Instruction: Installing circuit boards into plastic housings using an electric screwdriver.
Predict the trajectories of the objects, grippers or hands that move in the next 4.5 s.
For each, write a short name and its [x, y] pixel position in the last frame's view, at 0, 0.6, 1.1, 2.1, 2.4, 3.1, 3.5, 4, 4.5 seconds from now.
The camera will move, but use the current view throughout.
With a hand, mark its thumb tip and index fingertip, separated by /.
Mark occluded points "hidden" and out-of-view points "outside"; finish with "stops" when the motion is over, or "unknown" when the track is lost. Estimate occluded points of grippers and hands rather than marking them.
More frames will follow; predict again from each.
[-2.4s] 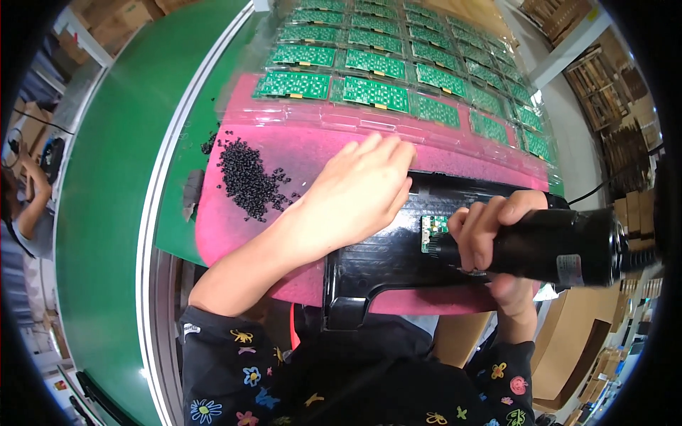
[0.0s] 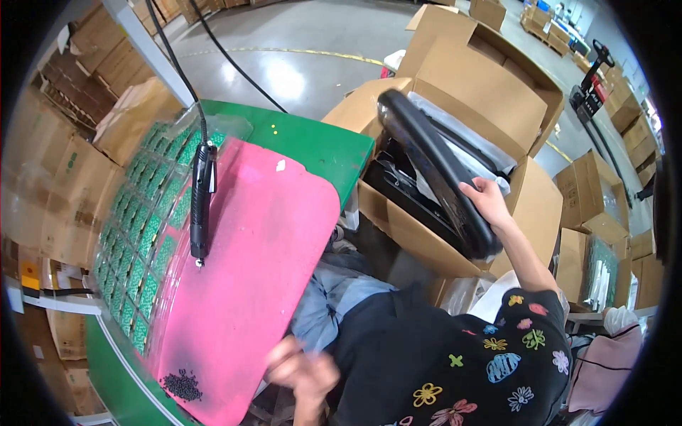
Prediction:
black plastic housing: [439, 173] [286, 265] [242, 289] [261, 290] stops
green circuit board: hidden hidden hidden [160, 293] [167, 300] [226, 302] stops
left hand: [316, 352]/[298, 350] [257, 379]/[231, 343] [184, 321]/[169, 313] [178, 316]/[144, 298] [186, 321]/[152, 303] [238, 334]/[213, 311] [237, 332]/[212, 310] [239, 328]/[214, 311] [193, 379]/[176, 361]
right hand: [461, 187]/[465, 192] [348, 249]/[279, 255] [194, 248]/[176, 241] [160, 270]/[157, 270] [191, 278]/[164, 269] [266, 283]/[232, 262] [265, 280]/[231, 263] [275, 271]/[235, 258] [231, 127]/[216, 107]

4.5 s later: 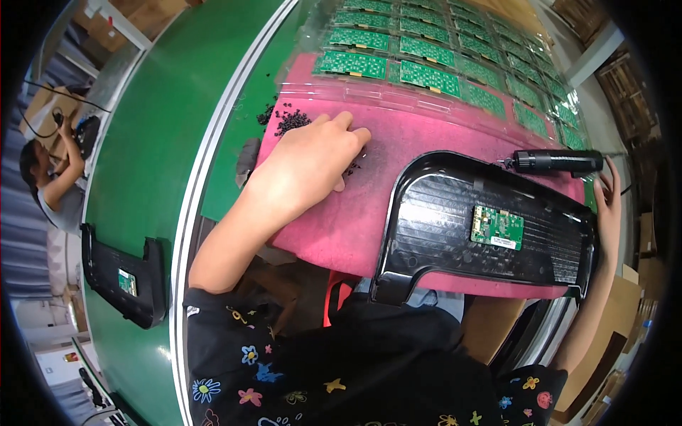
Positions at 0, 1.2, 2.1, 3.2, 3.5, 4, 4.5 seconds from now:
black electric screwdriver: [556, 162] [593, 208] [594, 270] [608, 234] [603, 222] [598, 210] [593, 232]
left hand: [332, 168]/[354, 138] [501, 181]/[512, 173] [498, 222]/[506, 206] [472, 201]/[484, 185] [468, 207]/[479, 198] [450, 212]/[478, 214] [455, 213]/[477, 211]
right hand: [599, 179]/[607, 159] [641, 221]/[637, 179] unknown

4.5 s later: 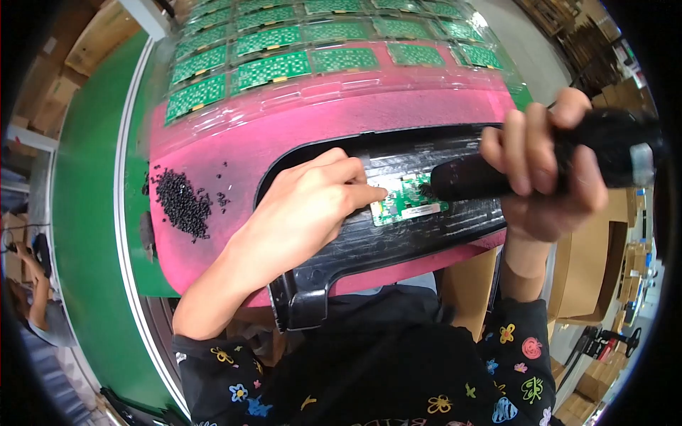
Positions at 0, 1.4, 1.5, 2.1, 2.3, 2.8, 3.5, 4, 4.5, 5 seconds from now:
black electric screwdriver: [543, 160] [527, 175] [529, 175] [523, 165] [512, 140] [483, 112] [519, 178] [568, 207] [567, 174] [562, 185]
left hand: [352, 202]/[377, 189] [369, 186]/[377, 174] [367, 181]/[375, 170] [365, 174]/[363, 165] [360, 175]/[357, 166] [354, 182]/[350, 172] [371, 194]/[368, 179] [387, 207]/[383, 194] [378, 194]/[362, 190] [367, 197]/[377, 187]
right hand: [586, 159]/[561, 111] [616, 183]/[582, 108] [614, 187]/[581, 112] [589, 167]/[552, 101] [520, 133]/[487, 88] [443, 96]/[432, 72] [603, 181]/[564, 116] [613, 227]/[592, 164] [553, 172]/[540, 138] [579, 183]/[562, 143]

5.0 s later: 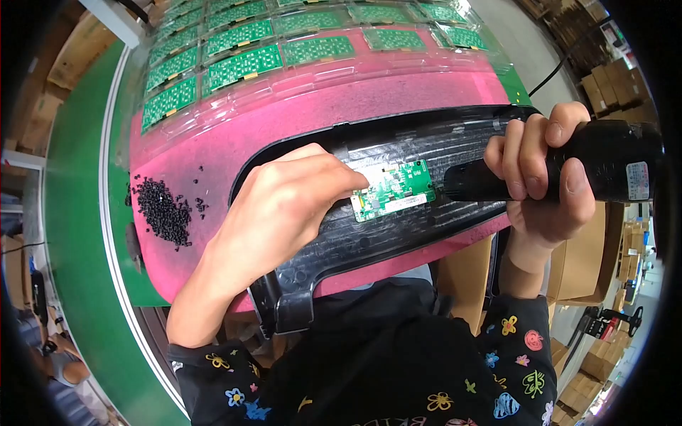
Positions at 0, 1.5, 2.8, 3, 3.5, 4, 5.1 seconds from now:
black electric screwdriver: [554, 170] [516, 192] [485, 166] [297, 144] [241, 119] [250, 102] hidden
black plastic housing: [392, 200] [392, 200] [342, 235] [454, 168] [447, 151] [434, 145] [354, 96]
green circuit board: [392, 191] [392, 191] [392, 191] [392, 191] [392, 191] [392, 191] [251, 221]
left hand: [343, 193]/[353, 183] [355, 214]/[355, 186] [319, 169]/[332, 144] [305, 166]/[297, 127] [350, 145]/[348, 119] [271, 160]/[266, 137] [149, 269]/[128, 258]
right hand: [573, 168]/[552, 124] [596, 228]/[563, 136] [384, 235]/[385, 165] [323, 241]/[316, 163] [249, 245]/[237, 175] [260, 203]/[265, 155] outside

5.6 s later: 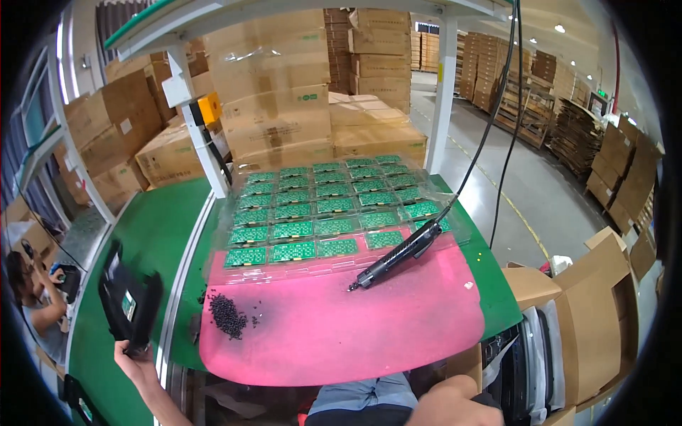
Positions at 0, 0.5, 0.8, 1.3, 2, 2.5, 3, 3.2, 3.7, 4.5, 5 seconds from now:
black plastic housing: [128, 298] hidden hidden hidden hidden hidden hidden hidden hidden [117, 358] [117, 358]
black plastic housing: [491, 382] [491, 382] [487, 383] [475, 387] [474, 386] [476, 382] [497, 386] [516, 383] [587, 323] [385, 343] [387, 342]
green circuit board: [129, 306] hidden hidden hidden hidden hidden hidden hidden hidden [120, 362] [120, 362]
white foam wrapping strip: [495, 368] [495, 368] [495, 368] [495, 368] [495, 368] [495, 368] [495, 367] [528, 364] [613, 311] [539, 384] hidden
left hand: [126, 341]/[127, 337] [133, 288]/[126, 280] [185, 297]/[186, 287] unknown
right hand: outside [475, 358]/[464, 346] [480, 390]/[503, 386] [458, 402]/[480, 396] [454, 403]/[479, 395] [460, 405]/[478, 395] [497, 389]/[502, 391] [537, 394]/[542, 395] [592, 337]/[589, 334] [411, 388]/[404, 390] outside

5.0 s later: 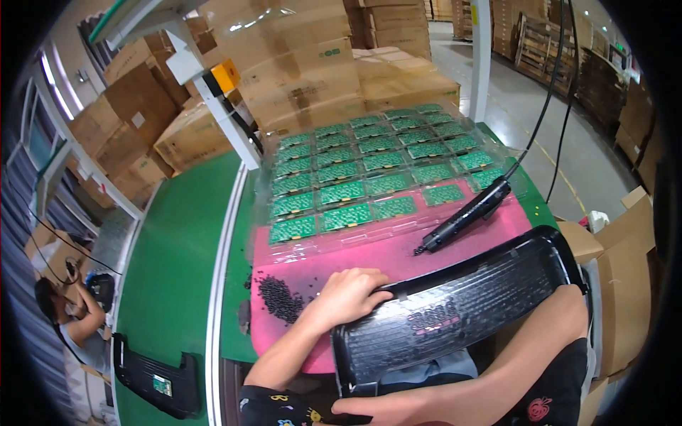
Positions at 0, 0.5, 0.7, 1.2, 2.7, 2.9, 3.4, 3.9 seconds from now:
black plastic housing: [453, 309] [469, 281] [439, 300] [435, 302] [430, 309] stops
green circuit board: [346, 217] [346, 217] [346, 217] [344, 216] [423, 301] [421, 300] [421, 300] [429, 288]
left hand: [389, 295]/[385, 283] [381, 279]/[375, 271] [381, 274]/[374, 266] [382, 274]/[374, 265] [393, 322]/[401, 290] [391, 323]/[400, 291] [392, 324]/[400, 291] [286, 320]/[244, 261]
right hand: outside [362, 320]/[350, 306] [390, 209]/[376, 184] [362, 217]/[339, 193] [453, 309]/[446, 277] [452, 309]/[444, 278] [454, 311]/[443, 277] [456, 296]/[450, 244]

